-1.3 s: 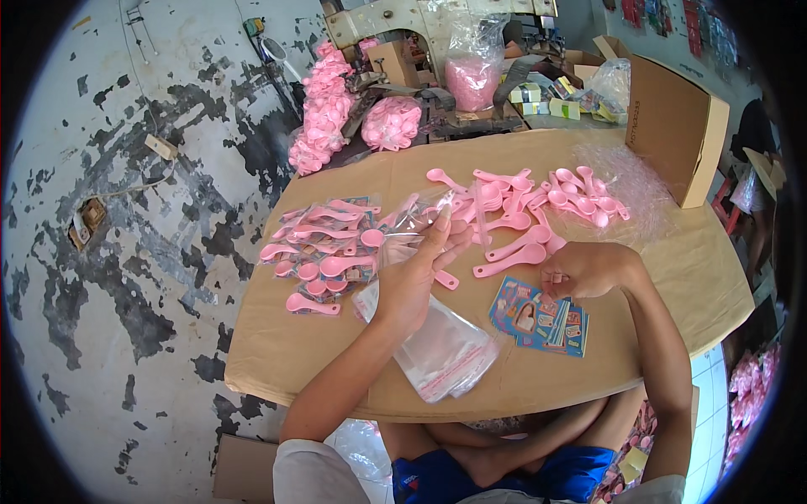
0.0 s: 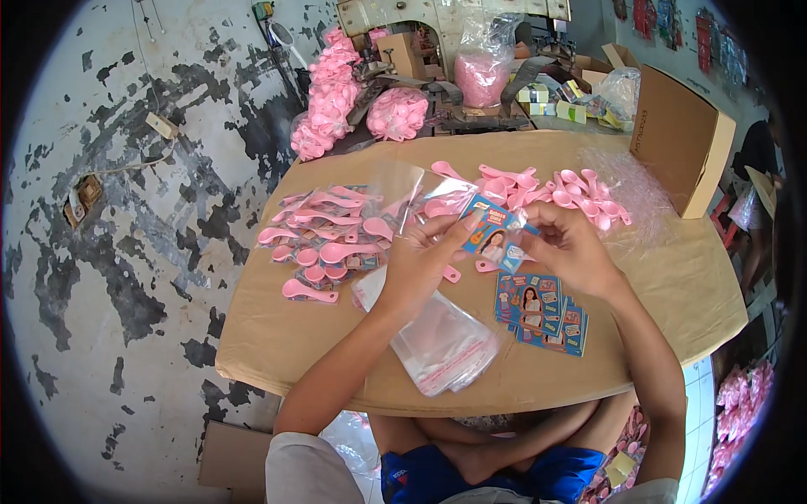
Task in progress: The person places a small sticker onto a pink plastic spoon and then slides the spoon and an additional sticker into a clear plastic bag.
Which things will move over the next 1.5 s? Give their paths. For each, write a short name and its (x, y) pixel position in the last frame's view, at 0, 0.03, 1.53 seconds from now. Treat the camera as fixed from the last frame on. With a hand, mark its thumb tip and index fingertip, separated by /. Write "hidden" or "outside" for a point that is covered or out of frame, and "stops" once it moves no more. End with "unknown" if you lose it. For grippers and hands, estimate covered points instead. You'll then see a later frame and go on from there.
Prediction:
blue printed sticker card: (497, 233) (495, 231) (401, 207)
left hand: (465, 212)/(470, 209) (463, 211)/(470, 211) (439, 202)/(430, 169)
right hand: (520, 232)/(510, 224) (518, 233)/(508, 225) (504, 256)/(497, 242)

